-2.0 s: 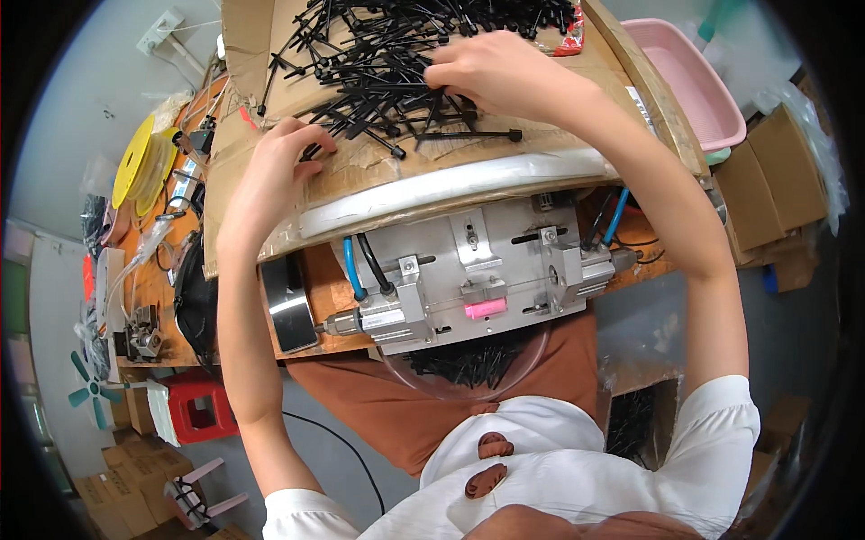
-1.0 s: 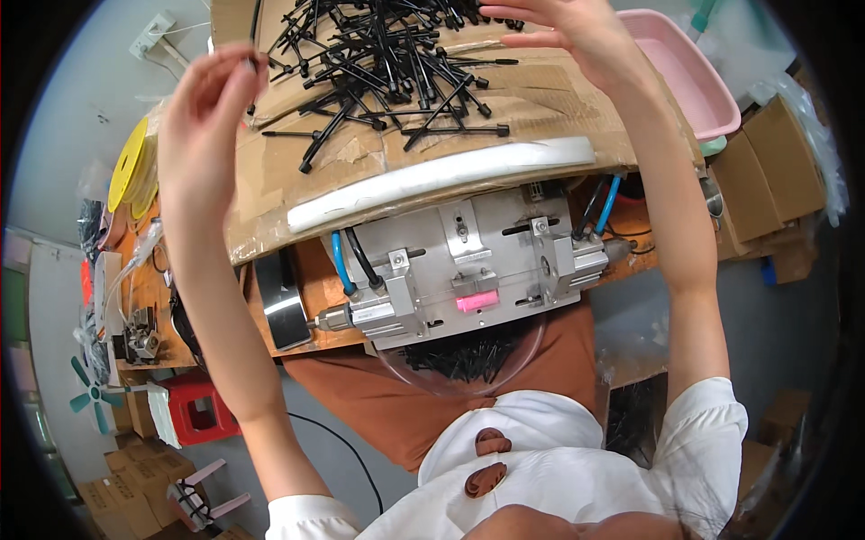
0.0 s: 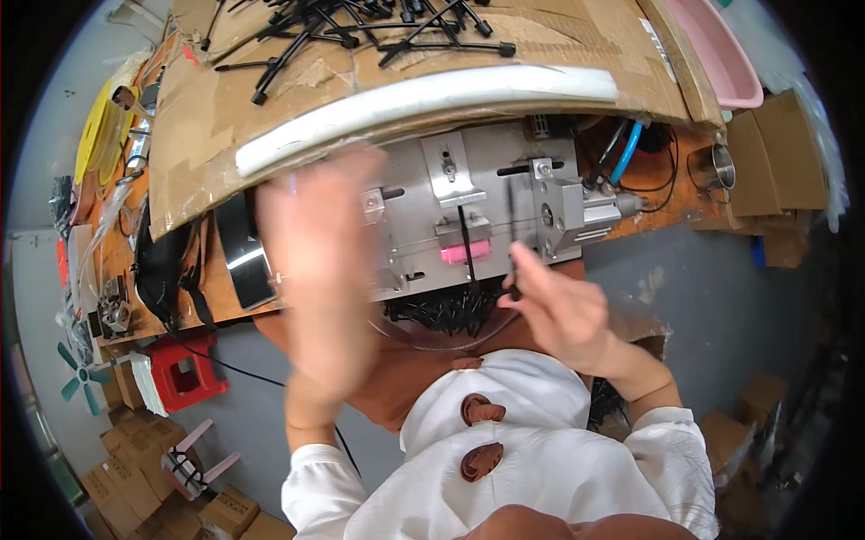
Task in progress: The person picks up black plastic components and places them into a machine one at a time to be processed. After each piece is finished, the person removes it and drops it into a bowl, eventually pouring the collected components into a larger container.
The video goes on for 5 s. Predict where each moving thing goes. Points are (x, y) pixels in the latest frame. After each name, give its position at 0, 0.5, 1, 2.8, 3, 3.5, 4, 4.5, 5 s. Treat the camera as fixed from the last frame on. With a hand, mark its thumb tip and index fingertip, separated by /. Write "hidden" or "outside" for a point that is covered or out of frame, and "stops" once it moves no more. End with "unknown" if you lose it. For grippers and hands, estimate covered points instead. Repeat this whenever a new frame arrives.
black plastic rod with knob: (512, 236) (461, 239) (469, 243) hidden hidden hidden hidden hidden hidden
black plastic rod with knob: (284, 61) (266, 80) (318, 141) hidden hidden hidden hidden hidden hidden
black plastic rod with knob: hidden hidden hidden hidden hidden (507, 27) (501, 37) (587, 23) (648, 82)
black plastic rod with knob: hidden hidden hidden hidden hidden hidden hidden (353, 123) (457, 230)
left hand: (353, 214)/(348, 157) (220, 132)/(225, 114) (336, 246)/(327, 187) (470, 306)/(470, 259) (470, 295)/(466, 249) (443, 325)/(423, 272) (435, 29)/(419, 15) (383, 213)/(373, 193) (464, 301)/(463, 246)
right hand: (510, 295)/(516, 244) (474, 306)/(461, 254) outside outside outside (470, 307)/(465, 257) (537, 44)/(519, 17) (565, 42)/(551, 23) (652, 158)/(650, 126)

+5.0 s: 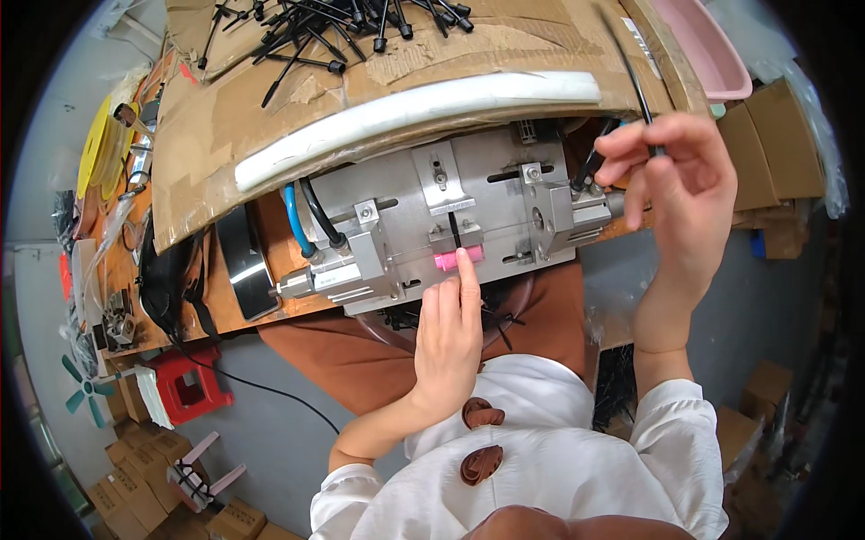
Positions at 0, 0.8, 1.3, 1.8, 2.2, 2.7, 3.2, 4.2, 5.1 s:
black plastic rod with knob: (635, 84) (464, 243) hidden hidden hidden hidden hidden hidden hidden
black plastic rod with knob: hidden (373, 57) (454, 237) (464, 270) hidden hidden hidden hidden hidden
black plastic rod with knob: hidden hidden hidden hidden (338, 84) (271, 9) (455, 237) hidden hidden
black plastic rod with knob: hidden hidden hidden hidden hidden (436, 50) (443, 117) (453, 248) hidden
left hand: (464, 306)/(461, 251) (370, 109)/(383, 34) (457, 314)/(461, 252) (409, 91)/(419, 47) (345, 94)/(352, 79) (283, 76)/(281, 36) (464, 308)/(463, 254) (348, 58)/(341, 44) (455, 313)/(460, 251)
right hand: (639, 157)/(635, 126) (475, 316)/(468, 255) (557, 228)/(562, 185) (492, 42)/(500, 19) (432, 4)/outside (501, 62)/(503, 50) (588, 20)/(576, 4) (466, 307)/(457, 264) (475, 8)/(479, 8)

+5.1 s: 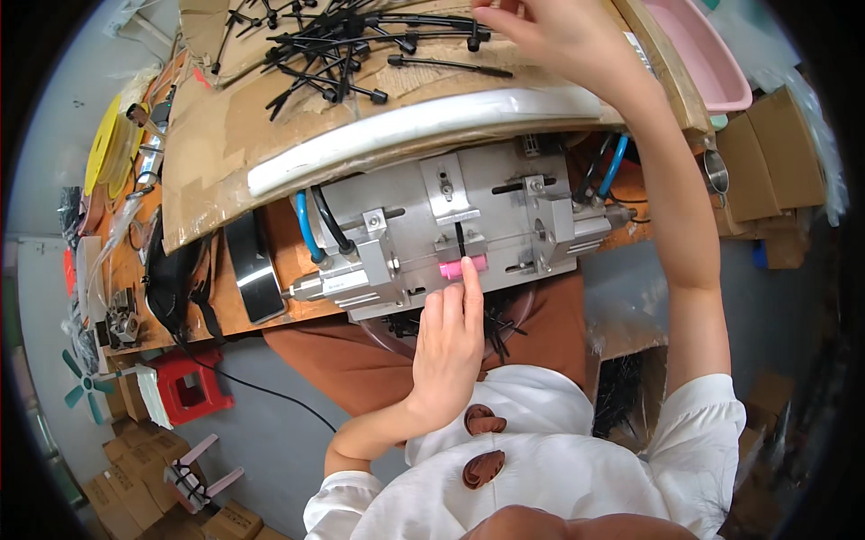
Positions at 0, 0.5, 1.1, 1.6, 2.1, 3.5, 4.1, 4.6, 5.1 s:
black plastic rod with knob: hidden hidden (296, 59) (460, 245) hidden hidden hidden hidden hidden
black plastic rod with knob: hidden hidden hidden (598, 45) (461, 255) hidden hidden hidden hidden
black plastic rod with knob: hidden hidden hidden hidden hidden (543, 265) (470, 257) hidden hidden
black plastic rod with knob: hidden hidden hidden hidden hidden hidden (398, 160) (463, 246) hidden
black plastic rod with knob: hidden hidden hidden hidden hidden hidden hidden (512, 52) (460, 254)
left hand: (460, 320)/(466, 259) (334, 97)/(324, 85) (317, 160)/(308, 98) (462, 316)/(465, 259) (351, 45)/(336, 24) (467, 295)/(470, 239) (404, 251)/(417, 183) (468, 314)/(469, 260) (387, 35)/(370, 20)
right hand: (486, 21)/(490, 21) (372, 25)/(374, 24) outside (587, 71)/(575, 44) (467, 316)/(462, 270) (527, 284)/(536, 234) (475, 276)/(470, 214) (511, 77)/(490, 53) (471, 315)/(462, 272)

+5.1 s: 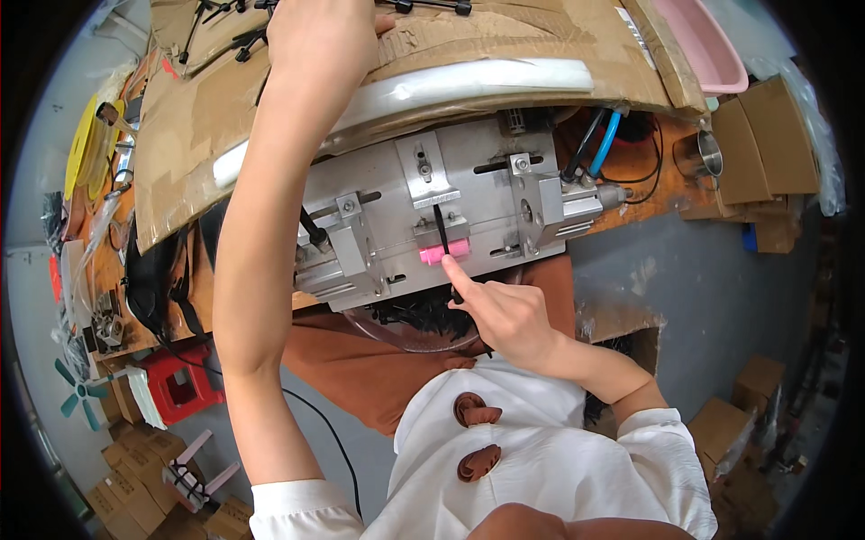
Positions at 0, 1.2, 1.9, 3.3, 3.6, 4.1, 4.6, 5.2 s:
black plastic rod with knob: hidden (481, 81) (430, 137) (447, 244) (450, 306) hidden hidden hidden
black plastic rod with knob: hidden (340, 59) (350, 203) hidden hidden hidden hidden hidden
black plastic rod with knob: hidden hidden hidden hidden hidden hidden (491, 14) outside
left hand: (361, 13)/outside (357, 82)/(343, 45) (364, 296)/(343, 216) (411, 332)/(398, 271) (275, 81)/(279, 50) outside outside (481, 63)/(439, 48)
right hand: (457, 303)/(446, 259) (487, 309)/(496, 274) (439, 116)/(394, 82) (460, 306)/(449, 254) (446, 33)/(418, 9) outside (541, 13)/(541, 4) (564, 18)/(568, 8)

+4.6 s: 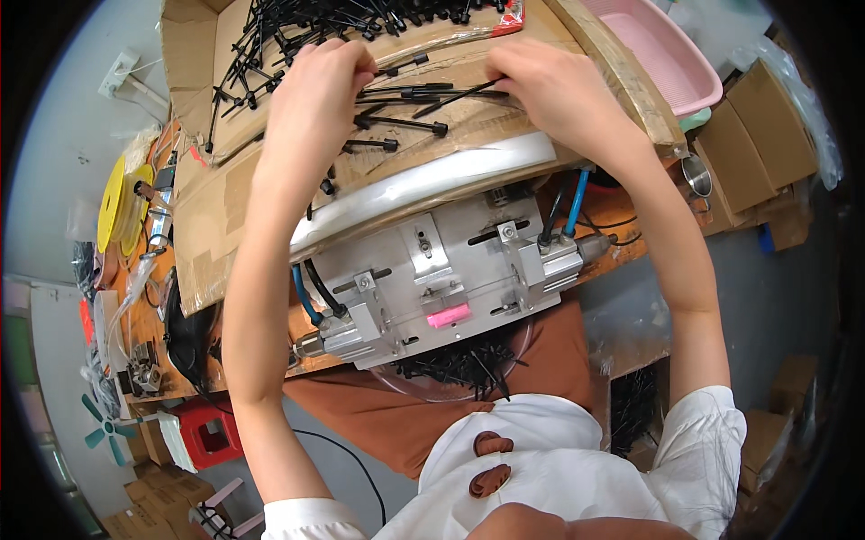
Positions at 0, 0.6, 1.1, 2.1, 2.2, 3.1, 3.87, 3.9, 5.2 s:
black plastic rod with knob: hidden (438, 142) (433, 302) hidden hidden hidden hidden hidden hidden
black plastic rod with knob: (457, 97) (485, 69) (533, 88) (447, 304) (444, 307) (441, 319) hidden hidden hidden
black plastic rod with knob: hidden hidden hidden hidden (262, 147) (294, 236) (447, 342) (447, 342) hidden
black plastic rod with knob: hidden hidden hidden hidden hidden (485, 79) (469, 308) (462, 308) hidden
black plastic rod with knob: hidden hidden hidden hidden hidden hidden (316, 142) (319, 140) (448, 297)
left hand: (359, 79)/(359, 73) (454, 147)/(418, 137) (442, 370)/(438, 326) (261, 187)/(264, 149) (250, 158)/(261, 127) (340, 300)/(310, 243) (293, 214)/(301, 176) (286, 202)/(297, 168) (456, 362)/(453, 311)
right hand: (503, 83)/(501, 74) (523, 83)/(525, 72) (600, 105)/(569, 94) (468, 353)/(453, 315) (467, 356)/(452, 318) (470, 73)/(458, 64) (480, 361)/(472, 323) (475, 361)/(466, 323) (574, 289)/(580, 240)

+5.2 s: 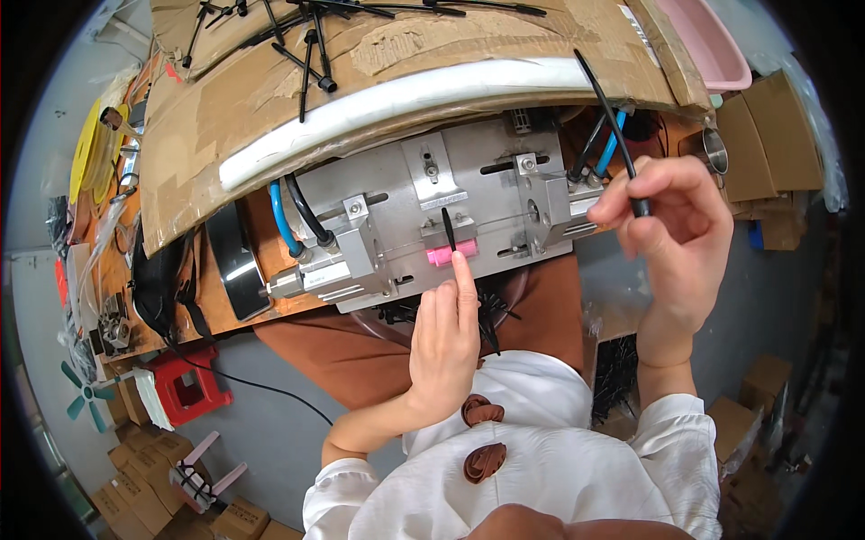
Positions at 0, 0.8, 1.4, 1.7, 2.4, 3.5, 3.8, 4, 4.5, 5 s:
black plastic rod with knob: (612, 124) (454, 245) hidden hidden hidden hidden hidden hidden hidden hidden
black plastic rod with knob: (304, 66) (304, 66) (333, 56) (355, 82) (445, 233) hidden hidden hidden hidden hidden
black plastic rod with knob: hidden hidden (437, 3) outside (603, 102) hidden hidden hidden hidden hidden
black plastic rod with knob: hidden hidden hidden hidden (296, 78) (448, 230) (449, 233) (452, 253) (452, 253) hidden
black plastic rod with knob: hidden hidden hidden hidden hidden hidden hidden hidden (356, 42) (436, 241)
left hand: (451, 309)/(455, 250) (423, 316)/(401, 250) (324, 55)/(319, 48) (376, 100)/(358, 79) (452, 304)/(455, 247) (458, 306)/(454, 248) (454, 306)/(458, 243) (349, 165)/(375, 108) (272, 68)/(280, 43) (455, 310)/(439, 257)
right hand: (630, 230)/(630, 179) (469, 308)/(456, 254) outside outside (579, 203)/(587, 156) (510, 289)/(523, 226) (522, 270)/(532, 205) (487, 77)/(485, 44) outside outside

